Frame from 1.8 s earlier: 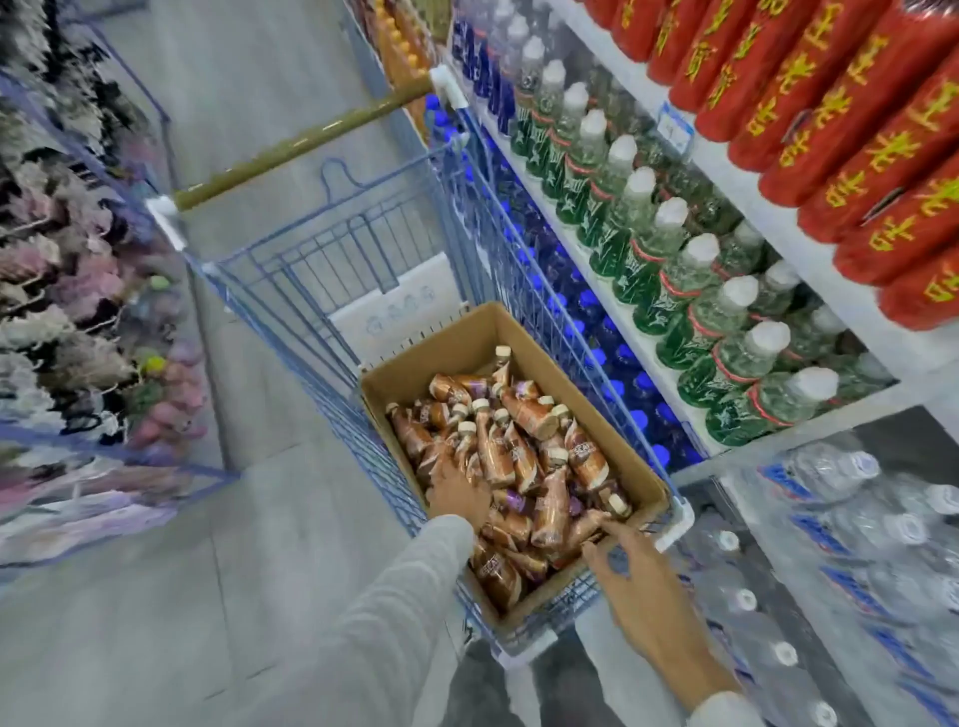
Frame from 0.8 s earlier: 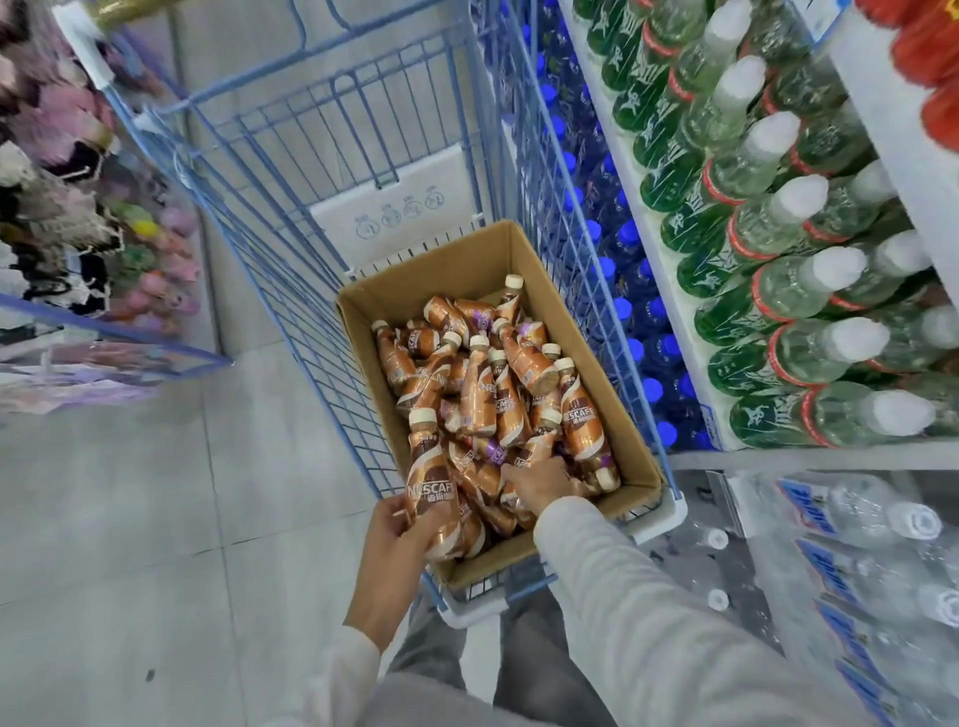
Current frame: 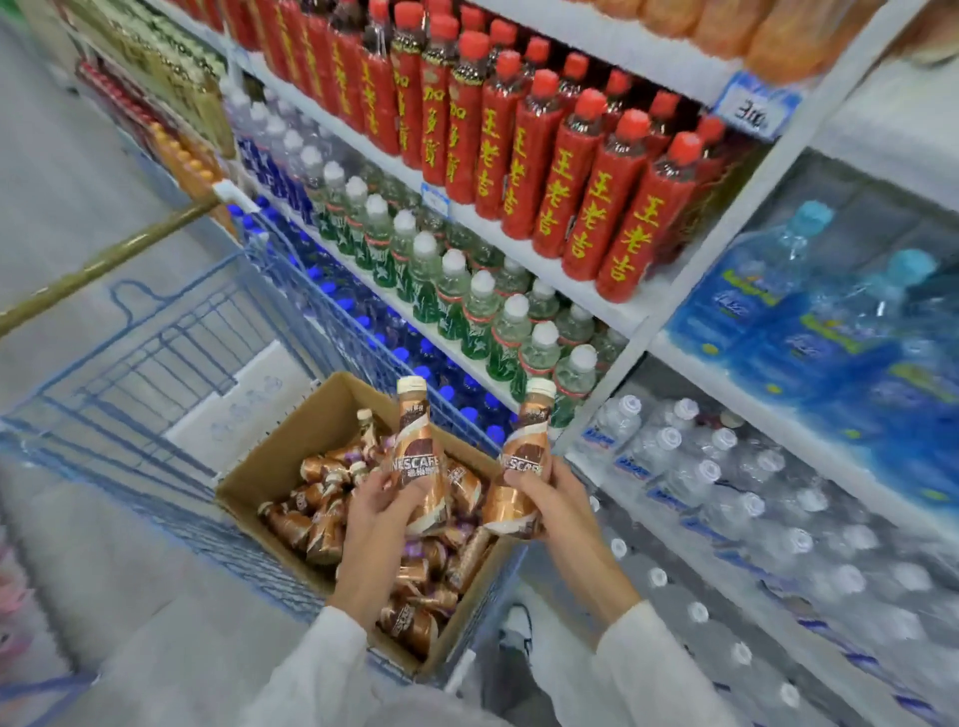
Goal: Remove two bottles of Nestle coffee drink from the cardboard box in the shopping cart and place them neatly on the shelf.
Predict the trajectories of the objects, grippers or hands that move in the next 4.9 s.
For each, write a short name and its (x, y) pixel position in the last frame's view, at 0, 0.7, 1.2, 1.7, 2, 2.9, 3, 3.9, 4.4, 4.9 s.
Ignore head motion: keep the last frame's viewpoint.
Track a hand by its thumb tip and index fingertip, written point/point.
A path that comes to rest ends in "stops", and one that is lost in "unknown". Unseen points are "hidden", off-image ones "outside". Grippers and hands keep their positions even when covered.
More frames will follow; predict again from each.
brown Nescafe coffee bottle: (418, 457) (890, 293) outside outside outside outside outside outside outside outside
brown Nescafe coffee bottle: (521, 460) outside outside outside outside outside outside outside outside outside
left hand: (428, 479)/(407, 458) (894, 349)/(873, 315) outside outside outside outside outside outside outside outside/(954, 92)
right hand: (501, 475)/(506, 454) outside outside outside outside outside outside outside outside outside

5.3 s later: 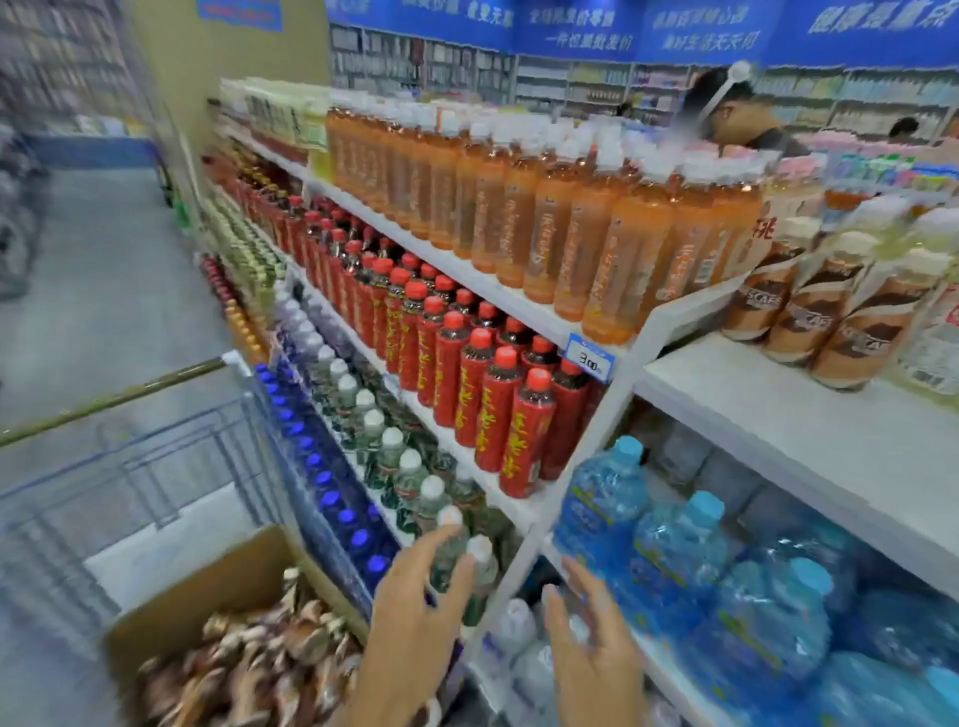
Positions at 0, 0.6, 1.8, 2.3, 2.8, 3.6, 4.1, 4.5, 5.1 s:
brown Nescafe coffee bottle: hidden (229, 677) outside (188, 680) (303, 604) (783, 421) (893, 413) (901, 413) (901, 416)
brown Nescafe coffee bottle: hidden (276, 627) (259, 617) (263, 621) (369, 560) (936, 459) outside outside outside
left hand: (462, 565)/(459, 535) (240, 701)/(229, 701) outside (193, 695)/(197, 692) (312, 629)/(313, 617) (799, 485)/(805, 458) (903, 465)/(901, 398) (925, 482)/(897, 396) (907, 481)/(899, 403)
right hand: (531, 604)/(542, 571) (333, 701)/(345, 681) (262, 645)/(294, 617) (260, 615)/(271, 630) (385, 599)/(376, 613) (917, 528)/(882, 507) (933, 501)/outside (924, 496)/outside outside

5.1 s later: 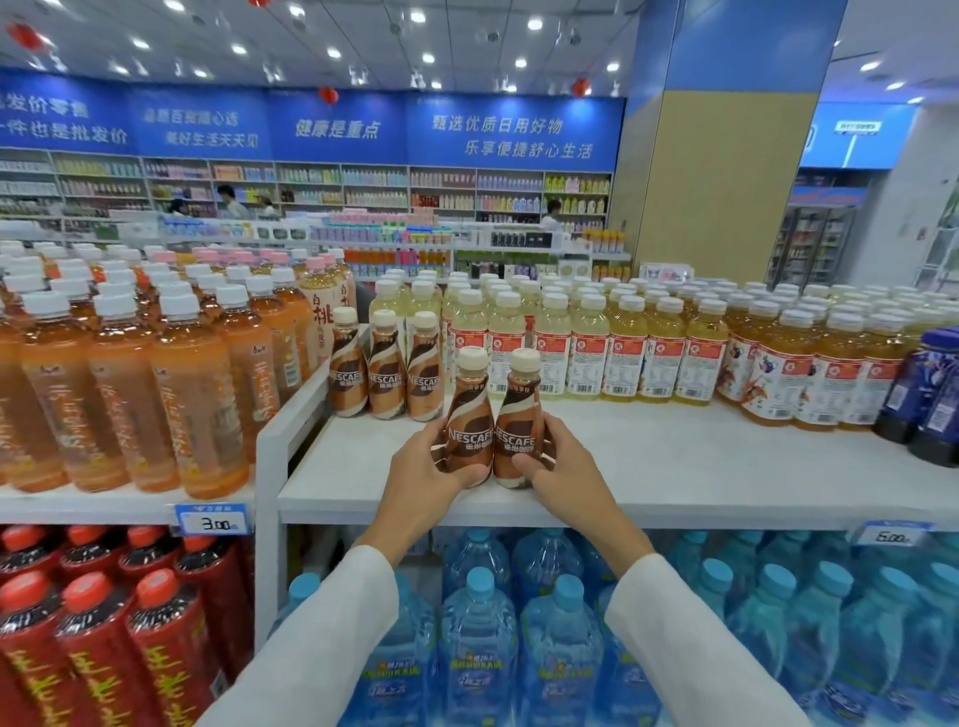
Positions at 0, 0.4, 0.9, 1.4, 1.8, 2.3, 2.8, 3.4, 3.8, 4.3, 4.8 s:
brown Nescafe coffee bottle: (469, 417) (470, 418) (470, 415) (464, 374) (463, 365) (463, 363) (461, 337) stops
brown Nescafe coffee bottle: (518, 420) (519, 420) (513, 409) (497, 359) (500, 351) (501, 350) (499, 341) stops
left hand: (487, 469)/(460, 418) (491, 460)/(452, 421) (491, 457)/(450, 425) (478, 407)/(457, 391) (475, 400)/(449, 390) (476, 398)/(446, 389) (445, 421)/(418, 413) outside outside outside outside
right hand: (515, 460)/(520, 420) (504, 459)/(529, 427) (501, 460)/(537, 429) (493, 416)/(515, 393) (491, 405)/(512, 384) (492, 404)/(511, 382) (506, 446)/(525, 417) outside outside outside outside

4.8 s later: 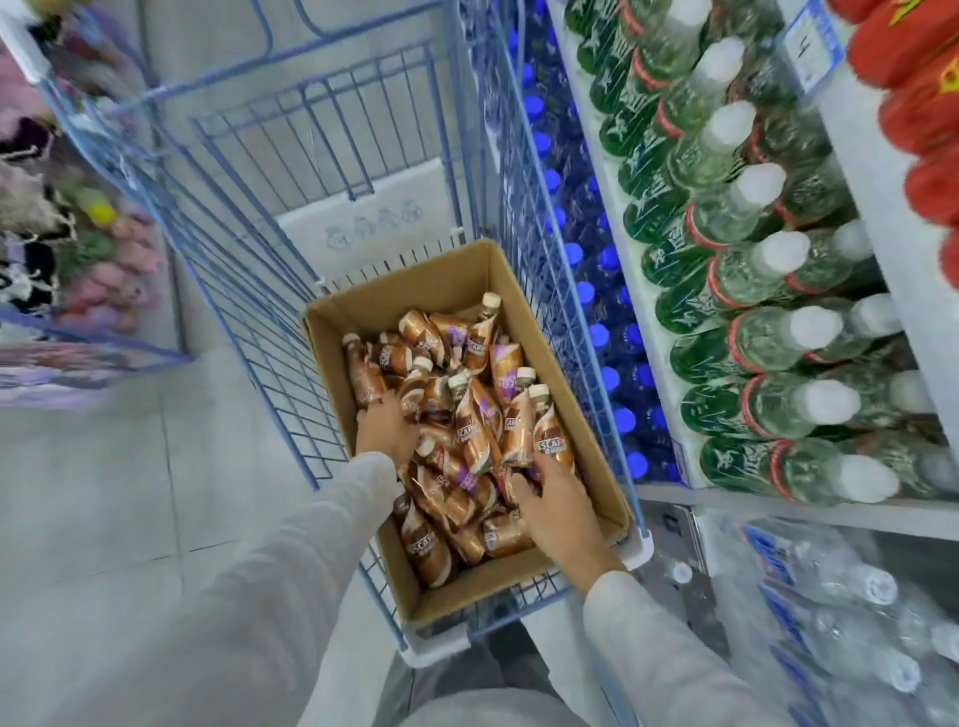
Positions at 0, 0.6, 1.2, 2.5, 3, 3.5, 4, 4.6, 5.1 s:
brown Nescafe coffee bottle: (406, 396) (400, 510) (558, 504) hidden hidden hidden hidden hidden hidden
brown Nescafe coffee bottle: (475, 427) (474, 414) (663, 545) hidden hidden hidden hidden hidden hidden
left hand: (418, 423)/(394, 401) (401, 534)/(387, 509) (580, 593)/(564, 512) unknown
right hand: (514, 470)/(526, 446) (455, 444)/(494, 421) (631, 565)/(655, 531) unknown

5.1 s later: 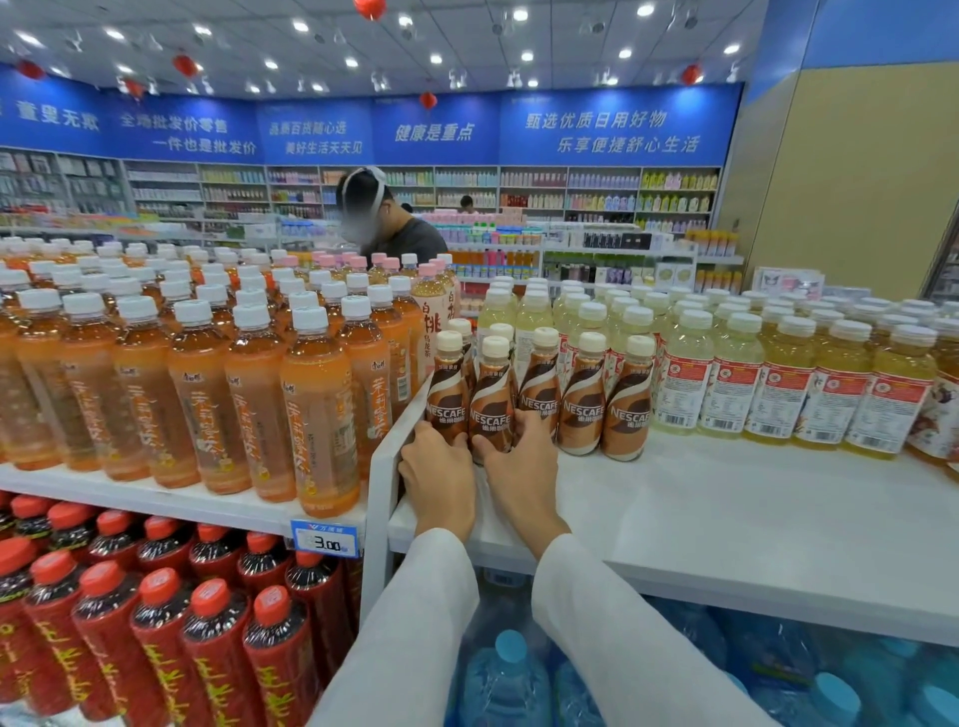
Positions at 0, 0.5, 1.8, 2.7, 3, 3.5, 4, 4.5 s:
left hand: (462, 430)/(430, 422) (463, 431)/(429, 420) outside outside outside outside outside outside
right hand: (476, 435)/(509, 411) (473, 437)/(512, 406) outside outside outside outside outside outside

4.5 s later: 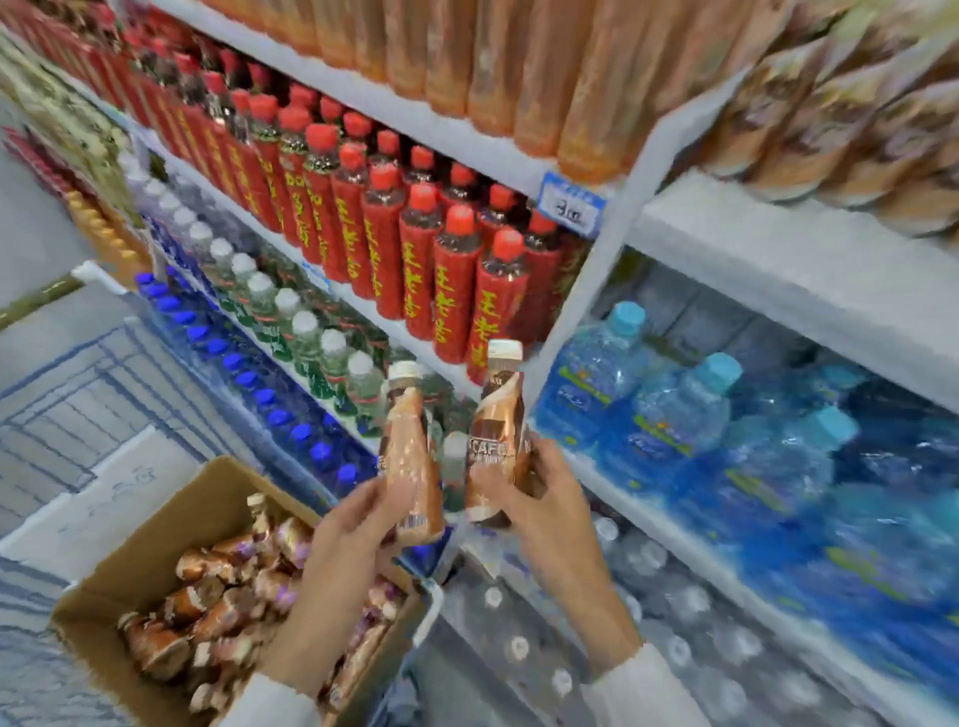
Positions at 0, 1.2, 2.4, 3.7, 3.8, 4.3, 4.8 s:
brown Nescafe coffee bottle: (409, 454) outside outside (920, 122) (921, 123) (923, 122) (916, 127)
brown Nescafe coffee bottle: (496, 435) outside outside outside outside stops
left hand: (410, 491)/(414, 480) outside/(951, 234) outside/(935, 221) (889, 198)/(852, 163) (890, 198)/(852, 165) (893, 194)/(850, 164) (886, 199)/(846, 178)
right hand: (474, 467)/(492, 441) outside outside (932, 210)/outside (929, 211)/outside (927, 208)/outside (935, 229)/outside

